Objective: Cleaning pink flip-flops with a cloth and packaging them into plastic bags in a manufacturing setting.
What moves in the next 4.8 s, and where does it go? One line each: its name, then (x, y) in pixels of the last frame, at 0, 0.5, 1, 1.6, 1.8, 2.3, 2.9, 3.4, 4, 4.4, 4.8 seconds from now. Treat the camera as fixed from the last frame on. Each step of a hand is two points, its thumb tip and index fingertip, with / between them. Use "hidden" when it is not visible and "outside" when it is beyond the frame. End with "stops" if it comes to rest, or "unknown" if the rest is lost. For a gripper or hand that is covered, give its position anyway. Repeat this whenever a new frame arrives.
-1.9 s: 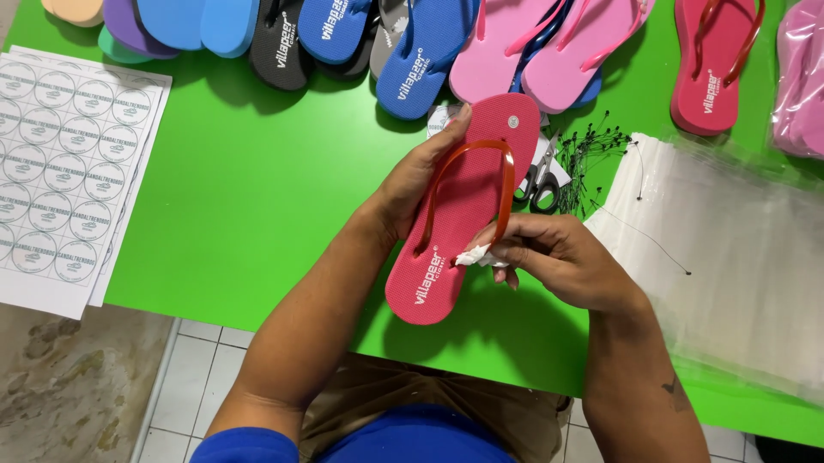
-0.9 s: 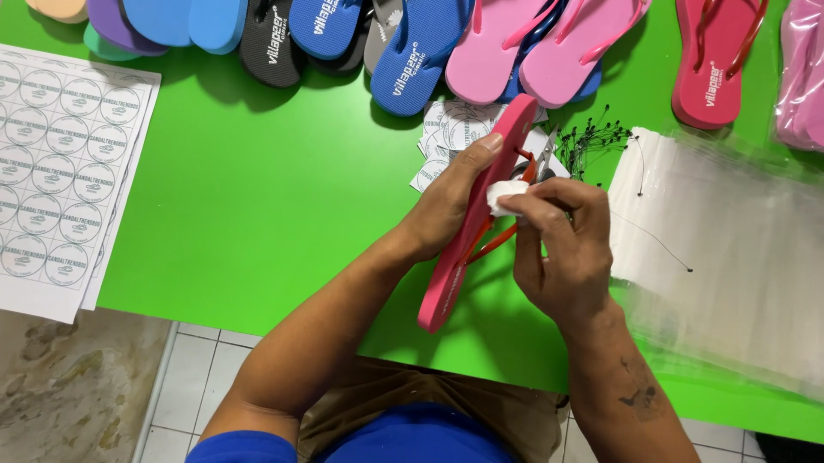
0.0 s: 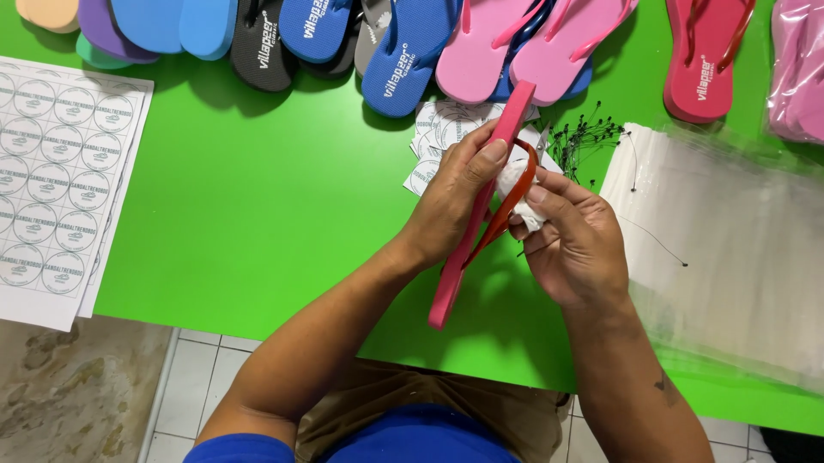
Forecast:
red-pink flip-flop: (483, 206) (465, 191) (482, 197) (507, 206) (509, 205) (511, 240) (511, 235) (517, 231) (541, 202) (531, 195) (528, 184)
white cloth: (520, 190) (462, 240) (550, 177) (596, 180) (606, 172) (539, 205) (591, 165) (648, 146) (678, 158) (563, 165) (526, 201)
left hand: (503, 140)/(508, 115) (462, 117)/(486, 145) (481, 123)/(505, 145) (548, 187)/(539, 181) (546, 209)/(536, 188) (540, 267)/(545, 224) (538, 267)/(537, 220) (535, 258)/(531, 224) (549, 259)/(542, 239) (530, 256)/(546, 203) (533, 240)/(555, 191)
right hand: (531, 193)/(523, 170) (478, 244)/(474, 228) (557, 177)/(562, 156) (589, 168)/(590, 150) (603, 163)/(632, 141) (536, 209)/(548, 195) (579, 159)/(598, 156) (638, 138)/(656, 142) (657, 160)/(683, 166) (563, 172)/(574, 174) (528, 210)/(538, 207)

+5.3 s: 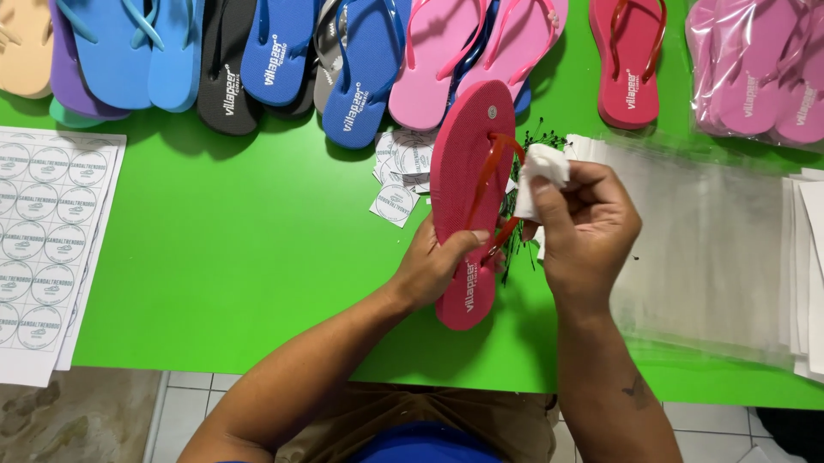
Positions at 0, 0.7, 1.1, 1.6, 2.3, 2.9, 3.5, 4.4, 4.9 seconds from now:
red-pink flip-flop: (471, 203) (450, 184) (461, 188) (472, 197) (455, 197) (478, 215) (473, 210) (459, 199) (458, 192)
white cloth: (541, 174) (468, 214) (545, 162) (527, 172) (480, 196) (572, 147) (559, 152) (503, 172) (554, 154)
left hand: (494, 241)/(492, 228) (421, 183)/(476, 170) (438, 170)/(478, 191) (502, 239)/(489, 218) (462, 218)/(466, 209) (490, 250)/(496, 241) (489, 244)/(488, 240) (480, 234)/(481, 229) (486, 218)/(478, 218)
right hand: (536, 181)/(551, 179) (474, 219)/(475, 205) (556, 167)/(558, 154) (538, 182)/(541, 164) (463, 202)/(478, 192) (561, 150)/(575, 159) (555, 153)/(566, 156) (495, 167)/(509, 166) (551, 147)/(562, 153)

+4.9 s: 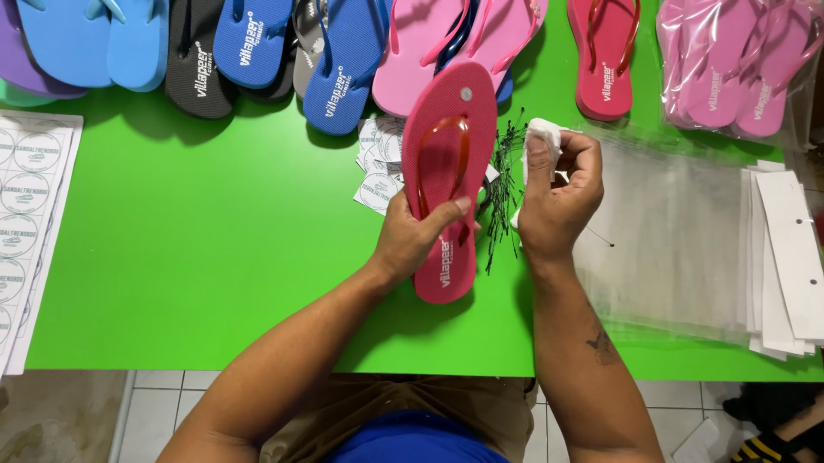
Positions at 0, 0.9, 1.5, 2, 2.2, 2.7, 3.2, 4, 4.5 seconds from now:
red-pink flip-flop: (448, 180) (341, 131) (325, 132) (348, 129) (333, 128) (324, 129) (334, 127) (424, 179) (440, 213)
white cloth: (542, 143) (420, 199) (440, 191) (433, 189) (422, 203) (399, 211) (413, 206) (515, 151) (529, 136)
left hand: (477, 206)/(468, 206) (333, 149)/(372, 139) (298, 159)/(328, 116) (310, 140)/(362, 105) (315, 149)/(330, 101) (316, 168)/(302, 128) (326, 169)/(322, 123) (428, 169)/(420, 143) (449, 197)/(446, 177)
right hand: (540, 135)/(549, 142) (409, 194)/(426, 192) (436, 183)/(450, 192) (422, 190)/(437, 181) (414, 203)/(428, 203) (392, 213)/(401, 212) (409, 208)/(418, 206) (510, 156)/(518, 144) (526, 148)/(531, 137)

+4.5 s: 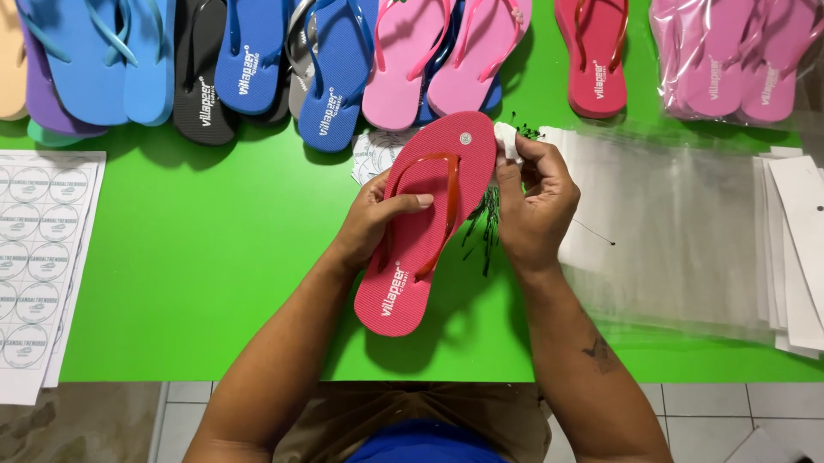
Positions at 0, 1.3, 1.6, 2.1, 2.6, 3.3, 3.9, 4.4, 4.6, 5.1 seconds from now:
red-pink flip-flop: (425, 221) (393, 186) (372, 169) (415, 235) (406, 203) (336, 154) (335, 154) (368, 169) (392, 176) (423, 186)
white cloth: (507, 141) (460, 169) (420, 200) (530, 140) (477, 162) (415, 238) (413, 231) (428, 207) (437, 195) (503, 131)
left hand: (432, 206)/(429, 186) (391, 158)/(384, 143) (362, 143)/(355, 135) (426, 220)/(440, 172) (406, 177)/(404, 135) (317, 130)/(303, 105) (317, 130)/(300, 101) (333, 129)/(341, 109) (347, 148)/(370, 141) (431, 188)/(438, 181)
right hand: (505, 153)/(509, 142) (457, 177)/(464, 163) (416, 209)/(417, 197) (527, 145)/(528, 138) (471, 178)/(481, 169) (414, 234)/(417, 239) (425, 228)/(411, 226) (421, 213)/(427, 202) (434, 198)/(443, 196) (497, 125)/(505, 123)

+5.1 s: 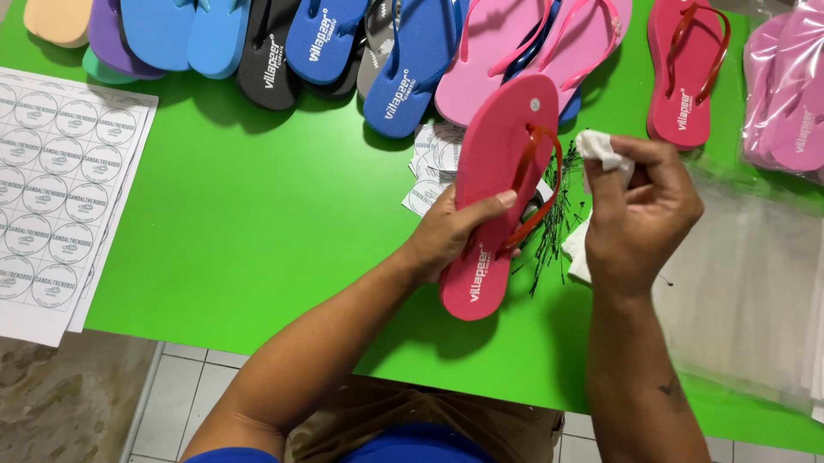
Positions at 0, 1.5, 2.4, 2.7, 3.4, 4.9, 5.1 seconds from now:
red-pink flip-flop: (500, 195) (485, 196) (429, 148) (422, 132) (391, 122) (471, 212) (464, 218)
white cloth: (603, 153) (464, 196) (411, 272) (432, 270) (446, 199) (547, 208) (569, 190)
left hand: (512, 200)/(514, 192) (470, 157)/(507, 167) (381, 102)/(459, 127) (363, 98)/(446, 95) (325, 116)/(417, 90) (487, 163)/(482, 169) (480, 167)/(476, 175)
right hand: (597, 146)/(607, 145) (466, 194)/(464, 188) (414, 265)/(409, 277) (441, 271)/(425, 267) (453, 204)/(454, 196) (534, 214)/(548, 203) (558, 194)/(567, 189)

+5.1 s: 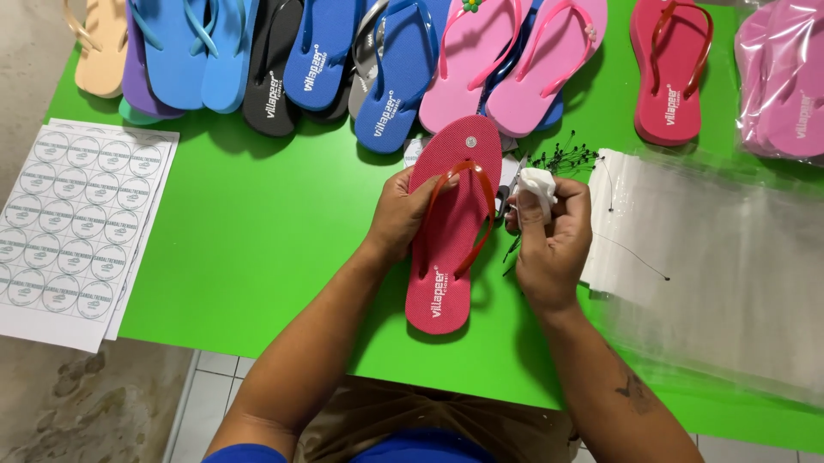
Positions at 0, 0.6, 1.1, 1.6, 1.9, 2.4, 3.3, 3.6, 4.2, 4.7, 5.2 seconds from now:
red-pink flip-flop: (452, 224) (323, 224) stops
red-pink flip-flop: (669, 68) (669, 68) (669, 68) (669, 68) (669, 68) (669, 68) (659, 57) (724, 2) (479, 204) (485, 236) (484, 232)
white cloth: (537, 189) (512, 196) (505, 199) (505, 200) (523, 206) (530, 220) (666, 57) outside (470, 255) (576, 176) (547, 201)
left hand: (455, 174)/(453, 181) (305, 159)/(308, 151) (346, 184)/(321, 149) (345, 172)/(318, 130) (438, 179)/(427, 141) (503, 223)/(508, 214) (513, 235)/(514, 230) (512, 231)/(519, 227) (482, 188)/(478, 184) (512, 209)/(499, 194) (497, 202)/(505, 197)
right hand: (526, 193)/(537, 189) (504, 198)/(515, 195) (498, 203)/(500, 192) (501, 205)/(503, 195) (518, 207)/(508, 199) (496, 206)/(501, 209) (646, 64)/(664, 66) outside (454, 239)/(468, 247) (574, 177)/(582, 168) (549, 196)/(551, 186)

